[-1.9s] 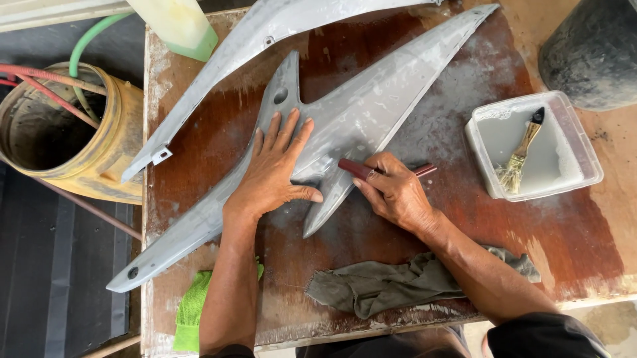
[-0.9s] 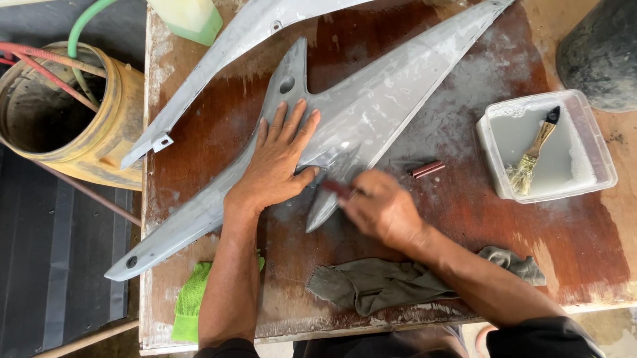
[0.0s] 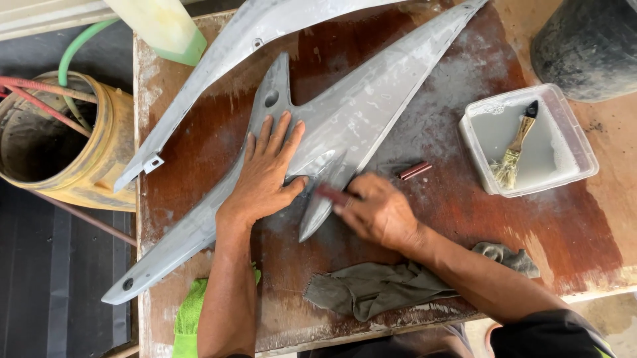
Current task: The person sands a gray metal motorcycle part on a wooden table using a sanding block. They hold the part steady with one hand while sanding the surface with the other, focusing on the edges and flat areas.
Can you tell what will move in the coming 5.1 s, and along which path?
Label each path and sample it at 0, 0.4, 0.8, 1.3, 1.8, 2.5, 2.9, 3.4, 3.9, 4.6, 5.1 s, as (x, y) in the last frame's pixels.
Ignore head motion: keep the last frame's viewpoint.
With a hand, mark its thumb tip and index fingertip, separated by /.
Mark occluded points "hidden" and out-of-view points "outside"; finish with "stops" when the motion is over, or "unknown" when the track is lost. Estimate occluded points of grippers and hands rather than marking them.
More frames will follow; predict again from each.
dark red sanding block: (333, 195) (348, 171) (360, 156) (346, 164) (328, 184) (320, 199) (315, 207) (310, 217) (321, 189) (306, 219) (312, 185)
left hand: (302, 181)/(300, 124) (304, 179)/(301, 124) (306, 177)/(301, 122) (305, 178)/(301, 122) (301, 168)/(298, 122) (298, 164)/(295, 118) (298, 162)/(294, 114) (299, 161)/(296, 114) stops
right hand: (333, 206)/(345, 205) (348, 186)/(359, 189) (361, 169)/(370, 173) (344, 173)/(358, 176) (330, 196)/(345, 194) (320, 208)/(333, 208) (313, 214)/(327, 213) (308, 225)/(324, 222) (320, 199)/(339, 198) (303, 226)/(326, 227) (312, 195)/(338, 194)

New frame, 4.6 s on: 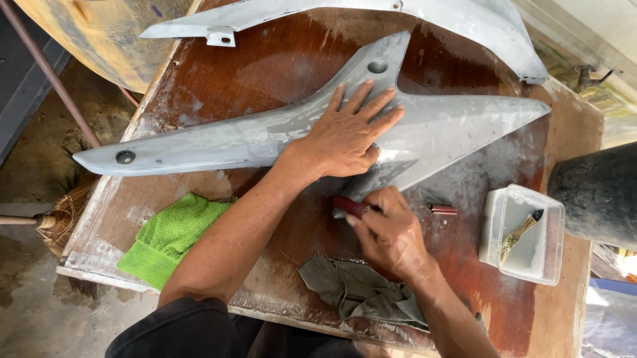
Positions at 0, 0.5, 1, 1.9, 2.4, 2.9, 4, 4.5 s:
dark red sanding block: (350, 207) (374, 180) (355, 181) (368, 191) (360, 203) (381, 189) (383, 188) (392, 185)
right hand: (347, 212)/(362, 223) (371, 189)/(392, 201) (350, 187)/(370, 201) (363, 203)/(376, 214) (355, 213)/(367, 223) (378, 197)/(390, 208) (379, 199)/(385, 206) (389, 196)/(396, 204)

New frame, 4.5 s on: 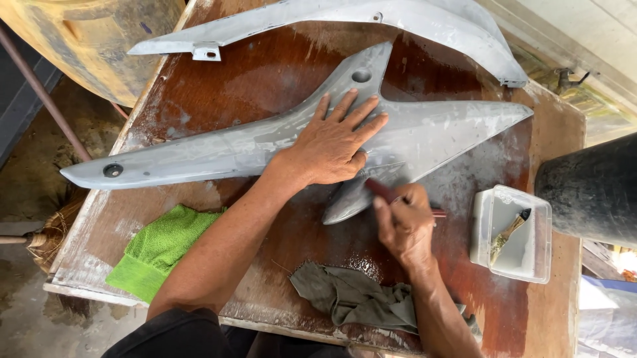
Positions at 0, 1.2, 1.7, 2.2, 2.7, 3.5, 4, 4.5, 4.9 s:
dark red sanding block: (380, 190) (358, 207) (377, 189) (375, 187) (348, 205) (349, 203) (336, 211) (356, 204) (398, 188)
right hand: (378, 201)/(384, 209) (356, 217)/(364, 215) (375, 197)/(381, 206) (372, 195)/(380, 207) (342, 213)/(355, 222) (342, 211)/(356, 220) (332, 217)/(345, 226) (348, 210)/(359, 222) (391, 192)/(392, 209)

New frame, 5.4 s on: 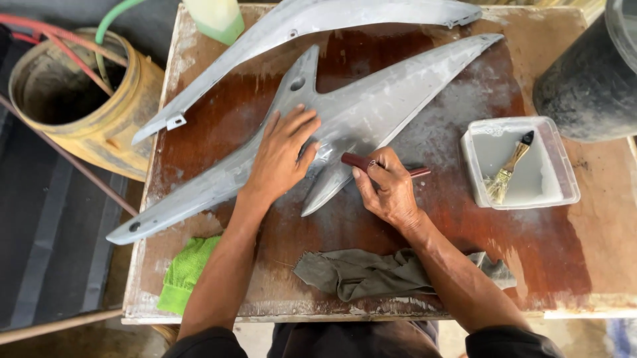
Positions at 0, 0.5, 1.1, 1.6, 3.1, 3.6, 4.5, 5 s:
dark red sanding block: (358, 162) (359, 169) (360, 171) (357, 171) hidden hidden (343, 149) (336, 166)
left hand: (316, 146)/(319, 122) (330, 193)/(331, 170) (339, 198)/(337, 168) (316, 225)/(317, 197) (481, 162)/(493, 134) (474, 179)/(474, 159) (318, 148)/(318, 115) (316, 152)/(318, 117)
right hand: (353, 168)/(364, 178) (355, 176)/(365, 184) (357, 176)/(367, 186) (355, 180)/(353, 173) (487, 162)/(489, 150) (484, 163)/(486, 162) (339, 160)/(347, 159) (330, 172)/(328, 164)

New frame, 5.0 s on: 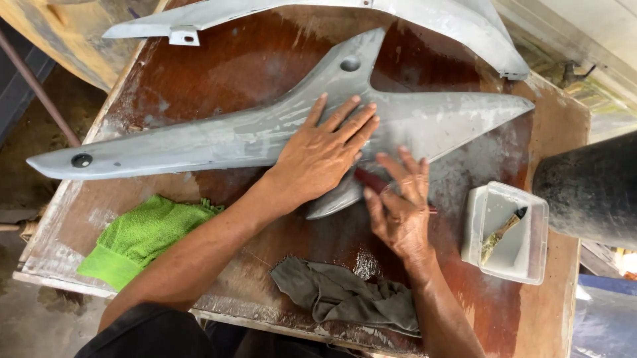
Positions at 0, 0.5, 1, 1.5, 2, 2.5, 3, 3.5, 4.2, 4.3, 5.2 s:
dark red sanding block: (372, 181) (375, 181) (372, 189) (354, 203) (354, 211) (354, 203) (341, 219) (358, 204) (348, 213) (340, 220) (352, 209)
right hand: (365, 185)/(363, 174) (367, 184)/(365, 171) (365, 191)/(369, 204) (349, 204)/(348, 206) (351, 215)/(350, 210) (347, 205)/(349, 208) (337, 220)/(333, 214) (351, 207)/(348, 200) (343, 218)/(340, 211) (337, 226)/(334, 217) (346, 211)/(345, 207)

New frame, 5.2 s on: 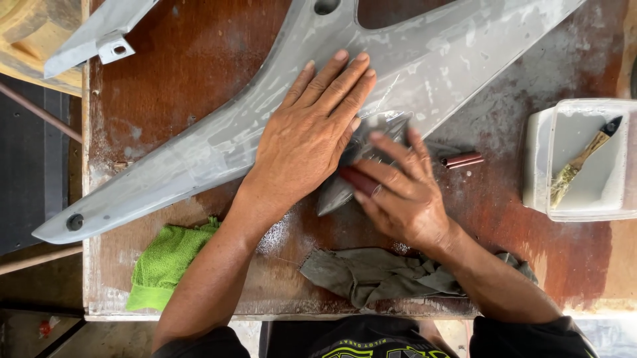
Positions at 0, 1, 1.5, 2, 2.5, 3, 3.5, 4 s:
dark red sanding block: (360, 181) (367, 172) (338, 208) (362, 177) (387, 150) (373, 166) (384, 162) (403, 145)
left hand: (354, 118)/(368, 75) (353, 121)/(370, 75) (355, 122)/(369, 77) (355, 123)/(370, 77) (356, 120)/(370, 74) (356, 122)/(371, 76) (357, 119)/(375, 73) (365, 118)/(380, 70)
right hand: (353, 184)/(351, 181) (361, 175)/(356, 172) (340, 216)/(330, 206) (353, 179)/(356, 178) (379, 155)/(387, 169) (361, 169)/(359, 164) (373, 167)/(370, 163) (394, 150)/(392, 153)

